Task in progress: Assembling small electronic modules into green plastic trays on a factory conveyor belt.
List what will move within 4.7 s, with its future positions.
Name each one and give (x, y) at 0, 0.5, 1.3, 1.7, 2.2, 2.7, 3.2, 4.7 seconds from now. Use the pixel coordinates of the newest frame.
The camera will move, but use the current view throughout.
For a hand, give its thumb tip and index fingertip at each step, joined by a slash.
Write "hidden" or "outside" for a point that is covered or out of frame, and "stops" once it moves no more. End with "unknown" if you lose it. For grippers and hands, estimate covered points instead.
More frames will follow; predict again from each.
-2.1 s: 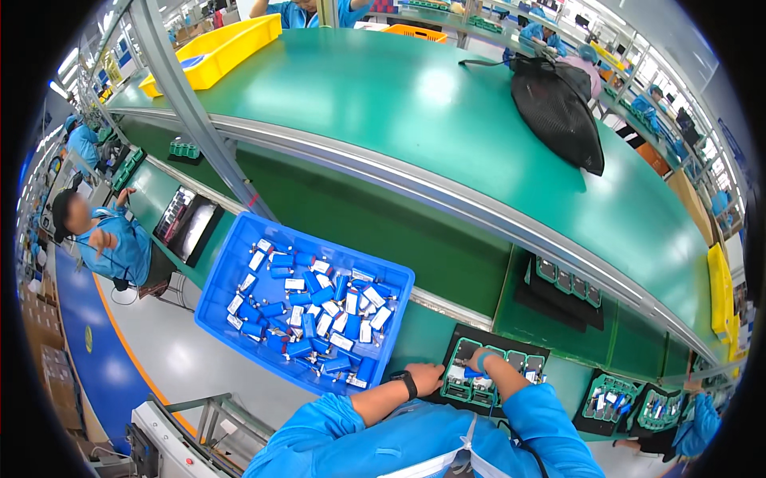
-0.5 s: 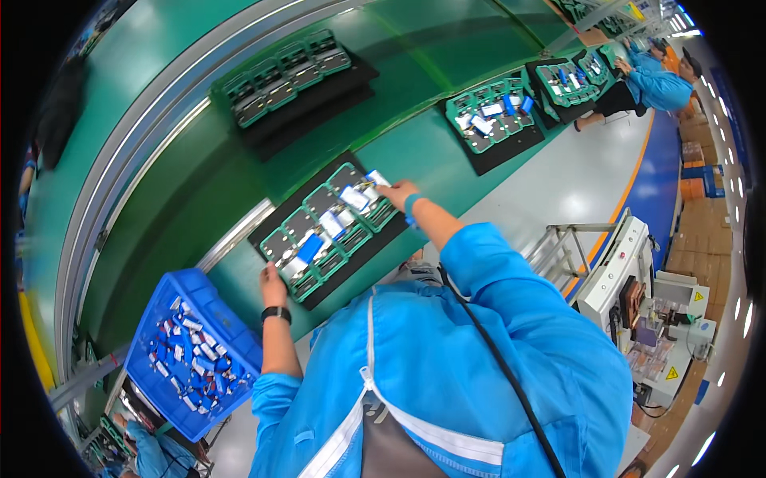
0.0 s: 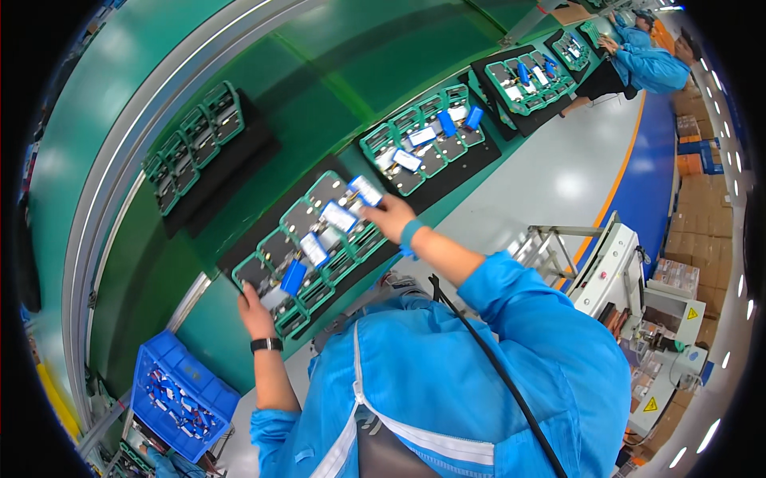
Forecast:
black foam tray with four green housings: (309, 249) (434, 147) (425, 146) stops
black foam tray with four green housings: (201, 153) (201, 153) (208, 172) (214, 166) (231, 219) (263, 261) (255, 286) (255, 286)
left hand: (246, 285)/(254, 288) (382, 157)/(372, 171) (223, 216)/(211, 204) (229, 211)/(227, 214) (262, 266)/(255, 258) (296, 295)/(290, 289) (193, 385)/(196, 386) (264, 329)/(262, 329)
right hand: (362, 211)/(370, 209) (487, 128)/(485, 133) (483, 247)/(487, 242) (448, 294)/(450, 290) (438, 256)/(437, 253) (363, 257)/(359, 248) (381, 255)/(377, 248) (274, 328)/(281, 327)

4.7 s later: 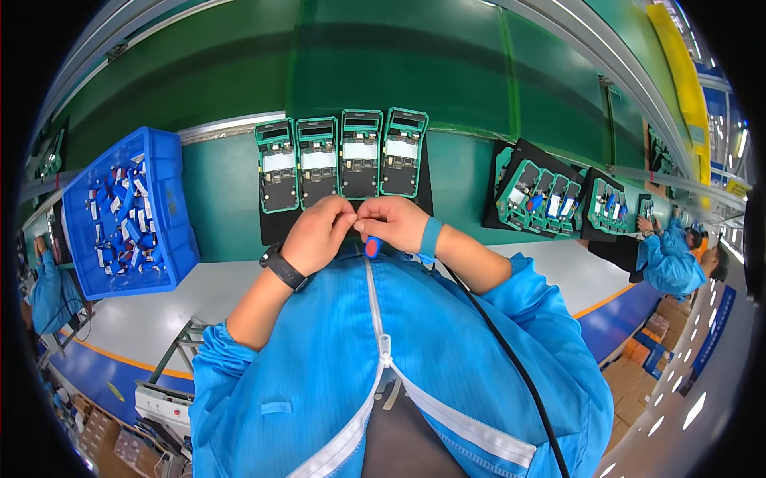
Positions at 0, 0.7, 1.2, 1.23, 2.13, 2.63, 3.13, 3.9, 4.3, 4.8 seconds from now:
blue battery pack: (372, 246) (433, 176) (439, 164) (446, 164) (406, 180) stops
blue battery pack: hidden hidden hidden hidden (275, 217) (390, 188) (399, 178) (396, 176) (388, 171) (375, 163)
left hand: (350, 217)/(346, 216) (161, 232)/(152, 223) (164, 248)/(166, 247) (164, 247)/(166, 246) (284, 198)/(273, 200) (143, 196)/(140, 195) (162, 232)/(157, 220) (163, 214)/(163, 214) (153, 199)/(144, 194) (141, 190)/(139, 189)
right hand: (358, 224)/(361, 228) (407, 159)/(415, 162) (412, 162)/(421, 154) (417, 163)/(425, 153) (284, 210)/(288, 208) (372, 169)/(373, 170) (384, 169)/(388, 167) (372, 159)/(378, 166) (364, 156)/(381, 140) (333, 181)/(349, 171)

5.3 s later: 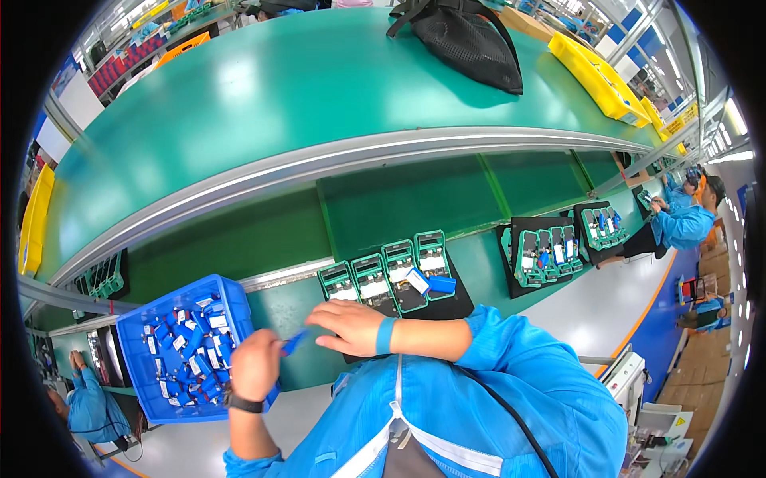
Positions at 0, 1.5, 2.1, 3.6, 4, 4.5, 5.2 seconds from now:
blue battery pack: (294, 342) (411, 292) (401, 273) stops
blue battery pack: hidden (222, 345) (252, 340) (373, 306) (373, 307) (378, 304) (543, 240)
left hand: (275, 344)/(271, 345) (233, 351)/(221, 347) (263, 339)/(250, 331) (231, 349)/(227, 346) (242, 349)/(239, 347) (245, 351)/(240, 348) (326, 298)/(331, 306)
right hand: (323, 339)/(317, 325) (380, 299)/(389, 293) (346, 321)/(342, 305) (351, 302)/(358, 302) (348, 305)/(355, 299) (352, 302)/(362, 296) (451, 263)/(455, 263)

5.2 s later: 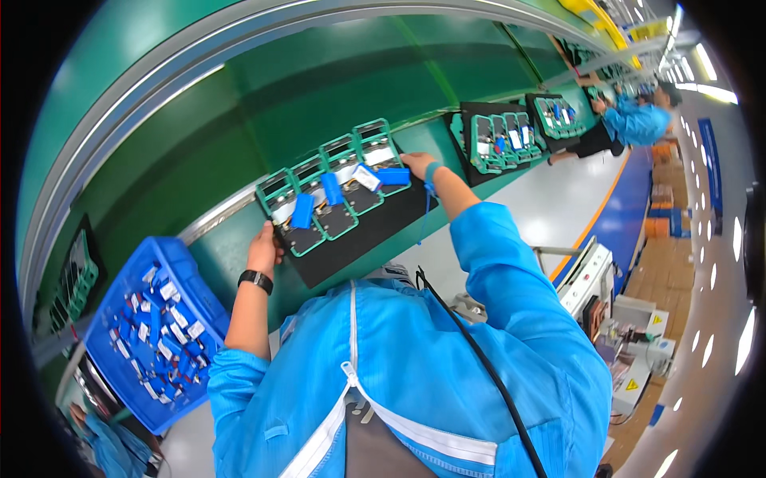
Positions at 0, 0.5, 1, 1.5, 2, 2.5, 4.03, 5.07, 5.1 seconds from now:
black foam tray with four green housings: (341, 201) (413, 164) (499, 132) (504, 129) stops
blue battery pack: hidden hidden hidden hidden hidden hidden (382, 215) (398, 154) (397, 154)
blue battery pack: hidden hidden hidden hidden hidden hidden (382, 234) (313, 247) (308, 248)
left hand: (270, 222)/(279, 230) (332, 173)/(335, 181) (475, 121)/(466, 134) (308, 198)/(302, 195) (156, 346)/(145, 362) (185, 341)/(173, 337) (367, 222)/(363, 221) (306, 228)/(309, 232) (302, 230)/(306, 234)
right hand: (400, 156)/(404, 157) (471, 140)/(468, 140) (537, 130)/(534, 127) (544, 134)/(543, 141) (473, 191)/(477, 196) (401, 187)/(405, 189) (376, 224)/(375, 217) (393, 159)/(394, 158) (392, 158)/(393, 158)

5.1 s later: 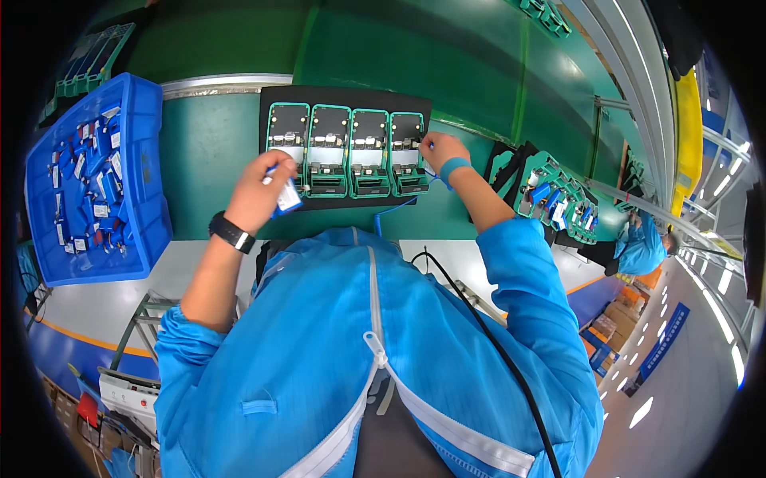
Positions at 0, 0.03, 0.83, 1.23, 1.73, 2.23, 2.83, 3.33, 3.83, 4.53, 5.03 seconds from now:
blue battery pack: (285, 195) (279, 194) (311, 199) (331, 195) (360, 189) (360, 192) (378, 173) (389, 162) (401, 153) stops
blue battery pack: hidden hidden hidden hidden hidden hidden (291, 168) (286, 170) (296, 162) (360, 161) (352, 161)
left hand: (291, 164)/(292, 170) (286, 164)/(287, 169) (319, 183)/(315, 182) (325, 189)/(312, 168) (321, 168)/(318, 158) (335, 169)/(332, 171) (309, 172)/(304, 176) (304, 170)/(302, 170) (313, 160)/(310, 159) (150, 155)/(144, 143) (119, 178)/(107, 173)
right hand: (423, 148)/(425, 148) (423, 147)/(424, 147) (413, 141)/(423, 131) (323, 194)/(325, 184) (356, 160)/(353, 150) (354, 171)/(355, 177) (388, 149)/(391, 152) (382, 145)/(399, 146) (321, 159)/(318, 159) (353, 141)/(358, 143) (347, 139)/(359, 138)

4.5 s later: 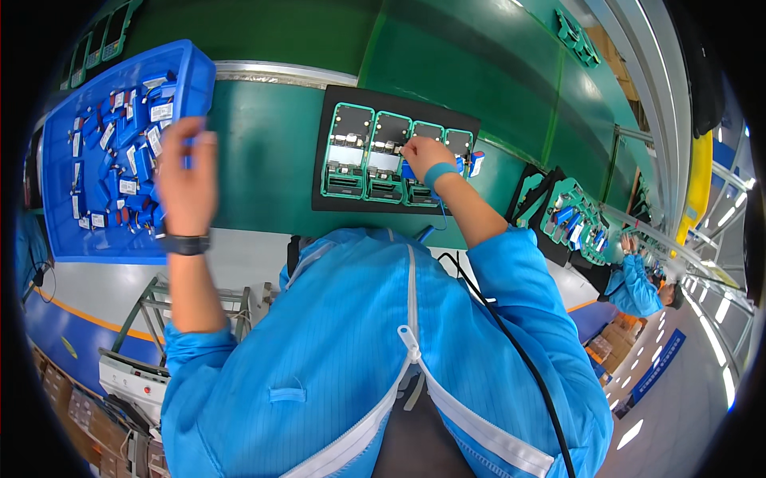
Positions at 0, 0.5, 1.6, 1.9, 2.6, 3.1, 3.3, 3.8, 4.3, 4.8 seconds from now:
black foam tray with four green housings: (395, 153) (395, 153) (395, 153) (395, 153) (395, 153) (395, 153) (395, 153) (395, 153) (389, 156) (417, 180)
blue battery pack: hidden hidden (390, 204) (372, 170) (369, 168) (368, 167) (369, 169) (378, 164) (389, 159) (389, 159)
left hand: (209, 136)/(202, 121) (148, 157)/(135, 150) (359, 209)/(354, 202) (317, 175)/(307, 161) (327, 171)/(319, 153) (327, 169)/(318, 152) (328, 171)/(319, 153) (316, 170)/(311, 153) (315, 135)/(309, 141) (327, 138)/(323, 140)
right hand: (405, 151)/(407, 153) (399, 148)/(408, 149) (390, 174)/(383, 176) (365, 147)/(368, 148) (364, 143)/(375, 143) (367, 147)/(376, 148) (367, 147)/(377, 147) (359, 147)/(379, 135) (451, 173)/(454, 178) (462, 199)/(464, 189)

